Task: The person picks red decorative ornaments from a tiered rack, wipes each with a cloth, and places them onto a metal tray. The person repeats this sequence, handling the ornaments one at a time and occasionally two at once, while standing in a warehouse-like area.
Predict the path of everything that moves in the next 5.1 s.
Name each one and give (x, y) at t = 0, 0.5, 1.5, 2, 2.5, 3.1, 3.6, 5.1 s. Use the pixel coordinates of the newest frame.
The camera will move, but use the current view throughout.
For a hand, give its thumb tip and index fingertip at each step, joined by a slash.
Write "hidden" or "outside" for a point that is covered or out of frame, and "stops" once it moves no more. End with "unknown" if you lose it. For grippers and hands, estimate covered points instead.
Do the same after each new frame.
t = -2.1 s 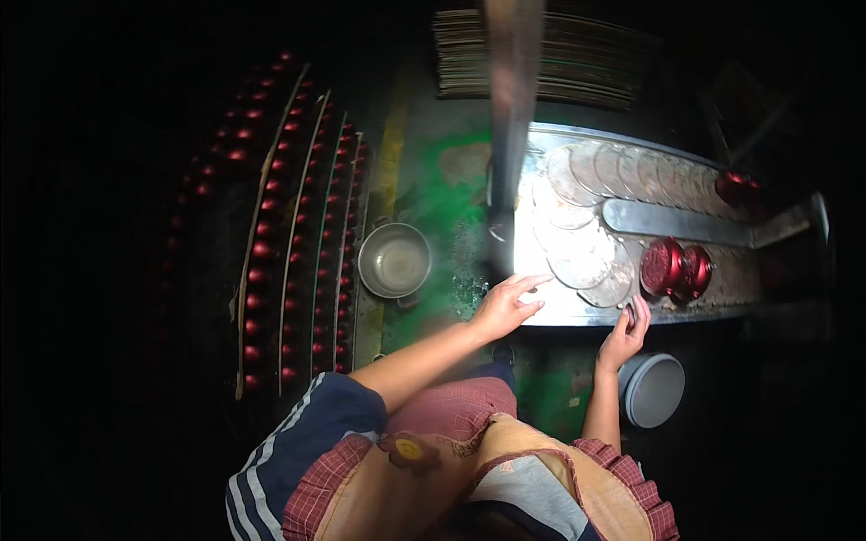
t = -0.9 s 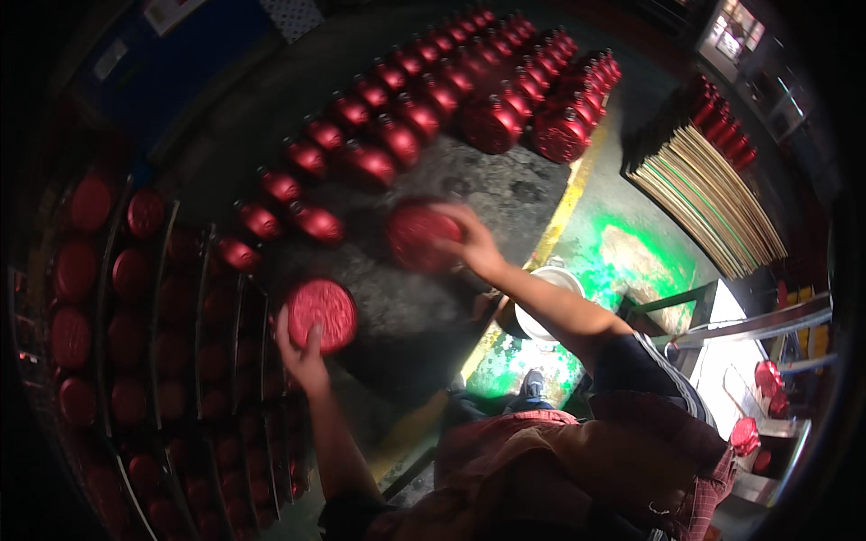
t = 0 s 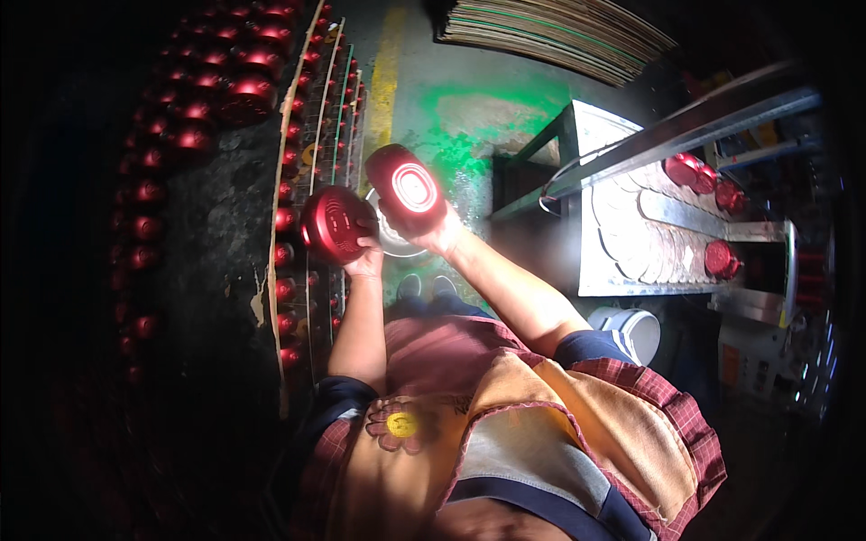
round red embossed bottle: (336, 225) (331, 210) (682, 250) (698, 266) stops
round red embossed bottle: (406, 188) (388, 174) (694, 257) (706, 273) stops
round red embossed bottle: hidden hidden hidden hidden hidden (150, 271) (281, 259) (638, 230)
round red embossed bottle: hidden hidden hidden hidden hidden (208, 148) (361, 178) (674, 257)
left hand: (319, 232)/(347, 198) (307, 223)/(335, 191) (658, 263)/(671, 241) (600, 271)/(606, 248) (140, 270)/(121, 267) (155, 265)/(135, 265) (264, 270)/(277, 234) (641, 222)/(637, 186)
right hand: (414, 178)/(394, 172) (422, 162)/(392, 161) (671, 255)/(683, 244) (647, 285)/(652, 276) (267, 165)/(240, 141) (211, 153)/(197, 129) (393, 163)/(372, 160) (664, 263)/(675, 256)

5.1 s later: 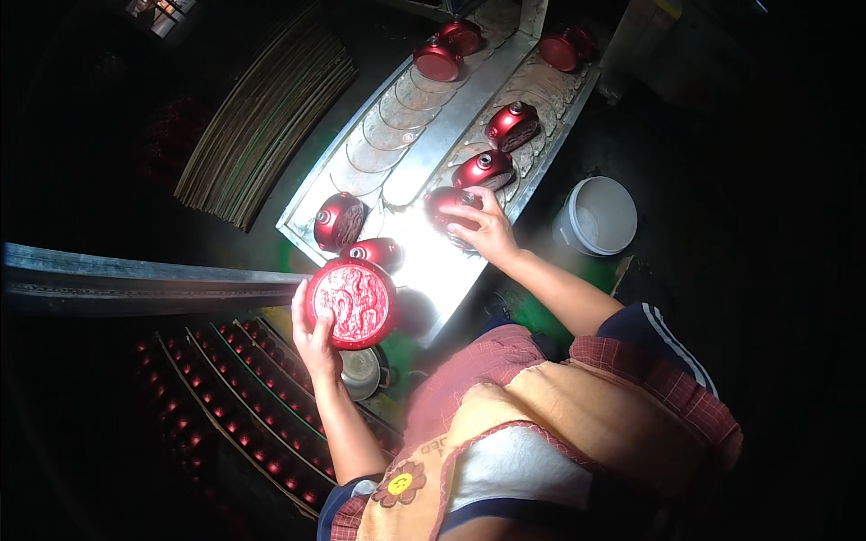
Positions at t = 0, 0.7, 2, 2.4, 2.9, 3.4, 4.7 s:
round red embossed bottle: (349, 303) (348, 160) hidden hidden hidden hidden hidden
round red embossed bottle: (452, 211) (476, 154) hidden hidden hidden hidden hidden
round red embossed bottle: hidden hidden outside outside (290, 479) (283, 447) (316, 307)
round red embossed bottle: hidden hidden (237, 517) (240, 513) (276, 414) (267, 413) (492, 151)
left hand: (327, 314)/(306, 284) (345, 153)/(322, 130) outside outside (283, 494)/(278, 473) (279, 442)/(275, 417) (297, 323)/(271, 301)
right hand: (452, 229)/(447, 211) (477, 194)/(466, 171) (250, 520)/(238, 526) (246, 511)/(234, 513) (271, 404)/(271, 403) (276, 413)/(267, 407) (492, 159)/(485, 139)

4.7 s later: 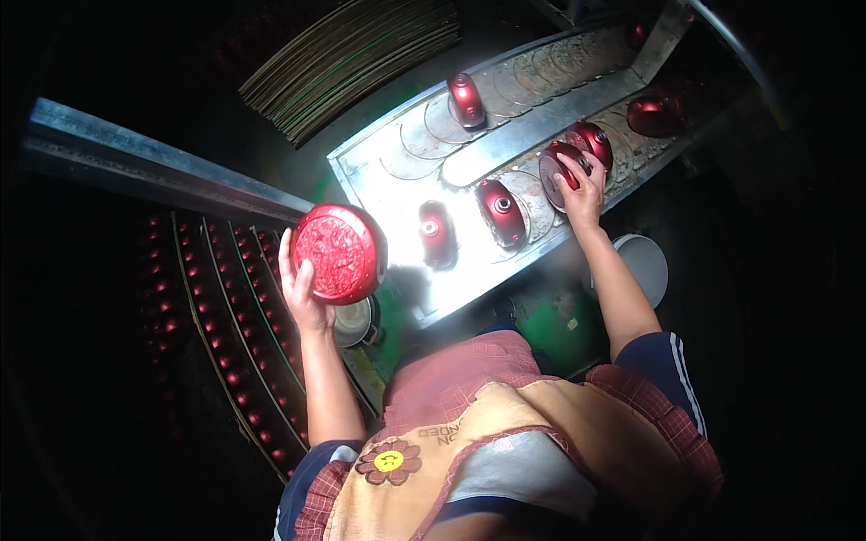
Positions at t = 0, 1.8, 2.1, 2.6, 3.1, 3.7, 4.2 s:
round red embossed bottle: hidden hidden hidden (179, 337) (182, 341) (259, 362) (282, 374)
round red embossed bottle: hidden hidden hidden (162, 222) (167, 210) (200, 280) (233, 338)
left hand: (312, 263)/(295, 231) (209, 387)/(209, 382) (181, 338)/(173, 338) (185, 325)/(173, 336) (188, 332)/(177, 346) (261, 354)/(254, 351) (278, 357)/(270, 358)
right hand: (561, 180)/(563, 159) (201, 226)/(188, 225) (158, 193)/(148, 195) (164, 219)/(152, 223) (163, 212)/(156, 212) (192, 272)/(197, 290) (224, 336)/(236, 350)

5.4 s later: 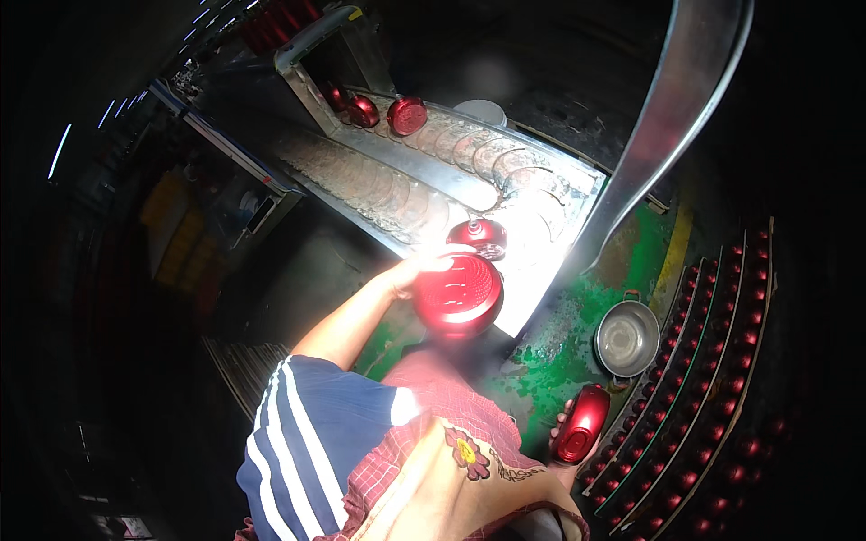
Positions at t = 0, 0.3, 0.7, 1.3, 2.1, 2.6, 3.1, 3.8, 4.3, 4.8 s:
round red embossed bottle: (456, 295) (428, 134) (444, 119) (424, 112) hidden hidden hidden hidden hidden hidden
round red embossed bottle: (582, 423) (522, 291) (486, 134) (453, 114) hidden hidden hidden hidden hidden hidden
round red embossed bottle: hidden hidden hidden hidden hidden (751, 445) (735, 392) (696, 295) (700, 316) (534, 353)
round red embossed bottle: hidden hidden hidden hidden hidden hidden outside (710, 364) (704, 391) (586, 443)
left hand: (449, 265)/(466, 255) (426, 132)/(425, 110) (454, 131)/(454, 113) (425, 117)/(425, 97) (719, 405)/(735, 407) (732, 459)/(748, 462) (726, 387)/(741, 369) (688, 286)/(697, 309) (698, 299)/(707, 326) (552, 313)/(565, 318)
right hand: (600, 424)/(585, 399) (555, 283)/(559, 261) (490, 139)/(503, 119) (441, 133)/(444, 111) (673, 533)/outside outside outside (693, 378)/(698, 355) (697, 393)/(699, 370) (592, 446)/(588, 422)

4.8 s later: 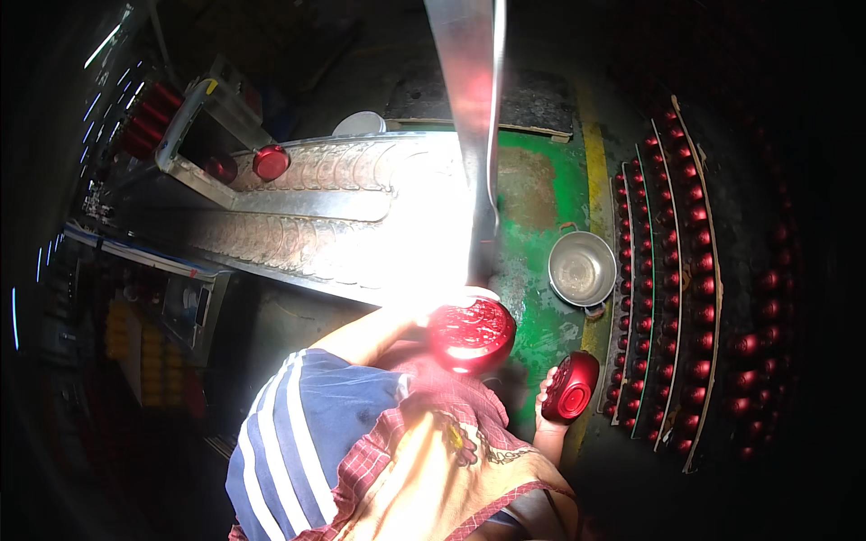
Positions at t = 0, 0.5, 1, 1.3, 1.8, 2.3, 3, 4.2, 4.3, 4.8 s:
round red embossed bottle: (470, 331) (321, 157) (302, 147) (291, 154) (291, 154) hidden hidden hidden hidden hidden
round red embossed bottle: (571, 388) (396, 207) (334, 139) (318, 150) stops
round red embossed bottle: hidden hidden hidden hidden (753, 346) (754, 330) (644, 238) (452, 293) (399, 255) (332, 153)
round red embossed bottle: hidden hidden hidden hidden (747, 405) (739, 414) (684, 342) (586, 373) (564, 380) (365, 175)
left hand: (470, 287)/(489, 285) (329, 158)/(324, 141) (309, 160)/(301, 144) (382, 214)/(383, 198) (680, 304)/(695, 296) (734, 343)/(757, 340) (637, 228)/(641, 241) (449, 265)/(461, 254) (393, 233)/(401, 218) (350, 158)/(343, 140)
right hand: (583, 386)/(567, 367) (436, 217)/(452, 199) (340, 163)/(334, 145) (412, 231)/(407, 208) (688, 433)/(709, 432) (727, 404)/(744, 407) (675, 368)/(676, 342) (597, 373)/(583, 353) (581, 380)/(564, 362) (414, 189)/(424, 169)

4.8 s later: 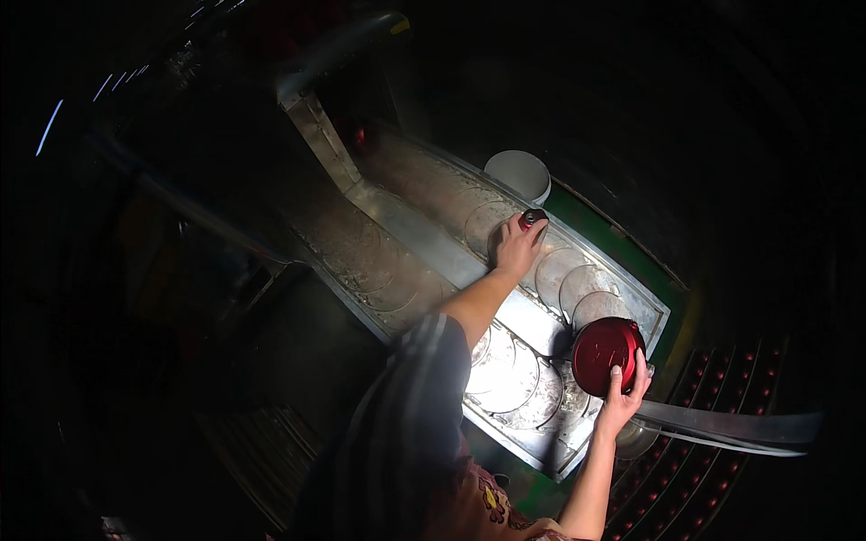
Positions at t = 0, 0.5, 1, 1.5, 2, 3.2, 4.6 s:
round red embossed bottle: (526, 229) (489, 220) (489, 220) hidden hidden hidden hidden
round red embossed bottle: (608, 357) (544, 264) (597, 358) hidden hidden hidden hidden
round red embossed bottle: hidden hidden hidden hidden outside (713, 425) (524, 224)
round red embossed bottle: hidden hidden hidden hidden hidden (721, 493) (576, 241)
left hand: (540, 246)/(545, 219) (503, 310)/(503, 284) (605, 529)/(621, 522) unknown
right hand: (618, 370)/(637, 354) (549, 283)/(555, 257) outside unknown

